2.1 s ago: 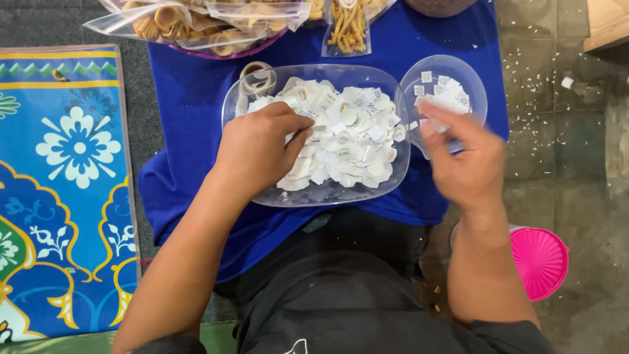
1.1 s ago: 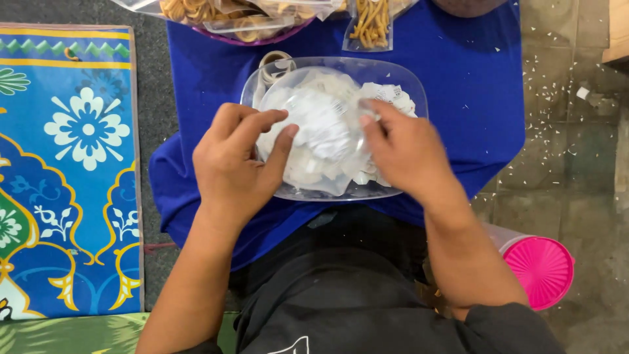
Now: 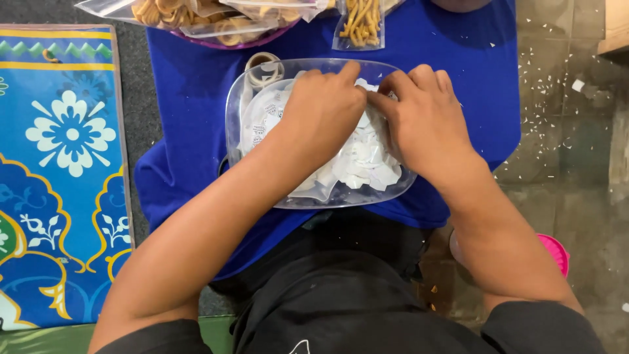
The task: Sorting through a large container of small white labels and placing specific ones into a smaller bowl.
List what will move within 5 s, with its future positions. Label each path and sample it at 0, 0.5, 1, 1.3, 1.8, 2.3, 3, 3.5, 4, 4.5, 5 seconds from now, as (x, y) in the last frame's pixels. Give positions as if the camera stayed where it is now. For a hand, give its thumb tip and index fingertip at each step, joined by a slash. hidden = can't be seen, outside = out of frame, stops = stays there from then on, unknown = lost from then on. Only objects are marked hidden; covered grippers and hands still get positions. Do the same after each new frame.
small bunch of white printed labels: hidden (362, 93) (357, 119) (367, 115) (389, 102) (338, 135) (342, 130) (304, 149) (286, 150) (287, 151) (300, 157)
left hand: (330, 105)/(340, 116) (348, 115)/(349, 106) (339, 131)/(343, 118) (350, 124)/(355, 106) (383, 112)/(388, 94) (334, 143)/(336, 132) (347, 140)/(343, 129) (311, 159)/(305, 141) (285, 159)/(278, 141) (293, 160)/(286, 143) (306, 161)/(302, 144)
right hand: (392, 103)/(370, 96) (378, 97)/(375, 94) (366, 119)/(364, 112) (384, 111)/(381, 107) (404, 100)/(401, 100) (362, 133)/(365, 128) (373, 144)/(362, 142) (353, 142)/(352, 135) (318, 147)/(315, 127) (330, 127)/(326, 123) (316, 138)/(320, 139)

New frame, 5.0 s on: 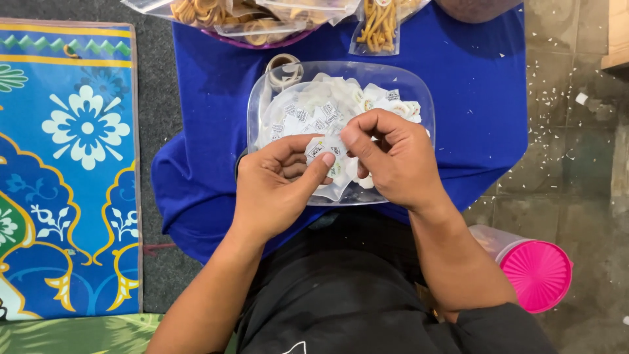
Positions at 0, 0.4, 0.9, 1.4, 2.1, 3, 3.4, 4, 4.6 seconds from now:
small bunch of white printed labels: (323, 151) (318, 149) (316, 148) (305, 147) (316, 155) (312, 152) (306, 149) (323, 154) (321, 136)
left hand: (330, 156)/(325, 140) (325, 155)/(321, 139) (321, 158)/(316, 140) (317, 154)/(315, 136) (326, 162)/(326, 141) (329, 163)/(323, 140) (321, 158)/(315, 133) (339, 167)/(327, 138) (332, 145)/(324, 127)
right hand: (340, 134)/(343, 135) (364, 114)/(357, 131) (342, 134)/(335, 121) (366, 117)/(359, 142) (359, 123)/(356, 138) (343, 128)/(343, 148) (341, 118)/(347, 145) (334, 146)/(333, 146) (338, 154)/(339, 137)

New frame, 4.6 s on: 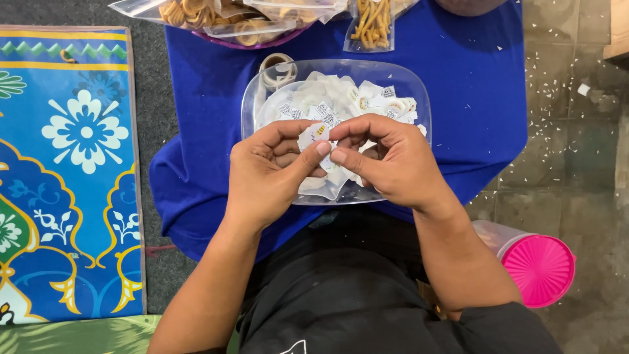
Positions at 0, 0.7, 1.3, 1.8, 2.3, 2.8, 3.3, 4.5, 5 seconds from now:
small bunch of white printed labels: (314, 137) (317, 134) (337, 133) (345, 127) (347, 124) (356, 123) (375, 119) (353, 141) (324, 132)
left hand: (325, 146)/(318, 128) (321, 143)/(323, 123) (326, 148)/(330, 120) (328, 146)/(330, 130) (307, 134)/(322, 123) (324, 138)/(325, 130) (339, 191)/(353, 207) (342, 143)/(358, 115) (324, 142)/(326, 104)
right hand: (332, 154)/(332, 137) (330, 151)/(332, 129) (342, 131)/(346, 126) (351, 123)/(351, 125) (354, 122)/(352, 126) (363, 122)/(359, 125) (377, 120)/(375, 126) (355, 150)/(354, 157) (338, 142)/(341, 121)

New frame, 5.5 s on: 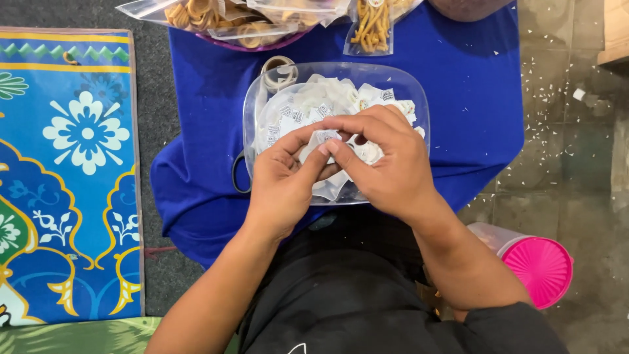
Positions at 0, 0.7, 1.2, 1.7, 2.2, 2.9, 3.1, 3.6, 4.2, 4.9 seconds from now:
small bunch of white printed labels: (323, 142) (299, 152) (301, 154) (287, 145) (276, 142) (340, 164) (348, 171) (388, 171) hidden hidden
left hand: (326, 144)/(328, 119) (297, 147)/(297, 122) (302, 148)/(301, 120) (299, 144)/(295, 119) (289, 140)/(284, 117) (329, 166)/(325, 99) (337, 178)/(342, 100) (340, 178)/(386, 125) (334, 155)/(346, 117) (317, 149)/(326, 139)
right hand: (329, 139)/(326, 115) (338, 118)/(334, 121) (316, 145)/(317, 137) (336, 134)/(322, 126) (323, 172)/(321, 163) (342, 164)/(337, 138) (355, 167)/(348, 154) (400, 175)/(401, 170) (404, 134)/(395, 124) (387, 105)/(383, 93)

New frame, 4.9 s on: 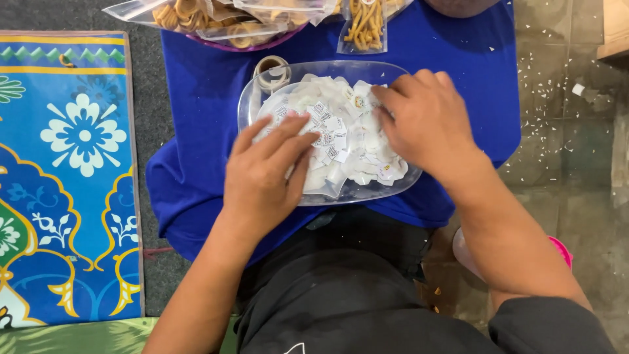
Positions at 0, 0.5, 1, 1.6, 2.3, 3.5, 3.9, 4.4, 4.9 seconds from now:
small clear round bowl with spout: (305, 135) (309, 138) (487, 63) (480, 96) (474, 95) stops
white label with translucent backing paper: hidden hidden hidden hidden (297, 114) (324, 128) (322, 128) (331, 120) (327, 124)
left hand: (309, 149)/(318, 139) (258, 128)/(268, 106) (276, 117)/(291, 111) (251, 119)/(269, 121) (286, 109)/(279, 117) (320, 142)/(315, 126) (323, 144)/(319, 125) (323, 140)/(328, 112) (320, 143)/(320, 118)
right hand: (381, 104)/(376, 92) (356, 115)/(354, 114) (538, 80)/(532, 76) (526, 114)/(521, 112) (480, 90)/(474, 87) (343, 128)/(337, 127) (342, 133)/(341, 134) (334, 135)/(336, 130) (346, 127)/(346, 120)

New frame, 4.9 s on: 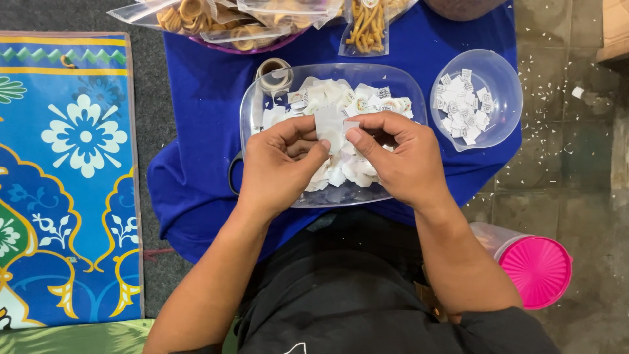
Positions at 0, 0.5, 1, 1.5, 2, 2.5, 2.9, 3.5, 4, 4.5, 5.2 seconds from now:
small clear round bowl with spout: (477, 99) (477, 99) (477, 99) (477, 99) (477, 99) (470, 99) (493, 73) (464, 82) (412, 125) stops
large clear container of white labels: (334, 136) (334, 136) (334, 136) (334, 136) (334, 136) (334, 136) (334, 136) (375, 135) (381, 134) stops
white label with translucent backing paper: (330, 126) (336, 136) (331, 134) (322, 116) (321, 116) (314, 117) (269, 107) (334, 121) (324, 119) (342, 110) (344, 123)
small white square label: hidden (353, 128) (367, 124) (506, 91) (511, 74) hidden hidden hidden hidden hidden hidden
left hand: (323, 144)/(322, 120) (330, 156)/(333, 130) (322, 148)/(327, 131) (325, 134)/(317, 146) (327, 134)/(314, 144) (322, 132)/(312, 144) (276, 117)/(271, 103) (340, 126)/(339, 118) (322, 125)/(322, 119) (347, 124)/(339, 144) (341, 130)/(349, 126)
right hand: (349, 129)/(349, 121) (346, 131)/(349, 129) (363, 126)/(364, 127) (511, 97)/(503, 99) (528, 105)/(519, 84) (493, 114)/(504, 107) (528, 98)/(522, 87) (507, 97)/(502, 86) (461, 116)/(459, 101) (442, 115)/(442, 104) (360, 138)/(365, 120)

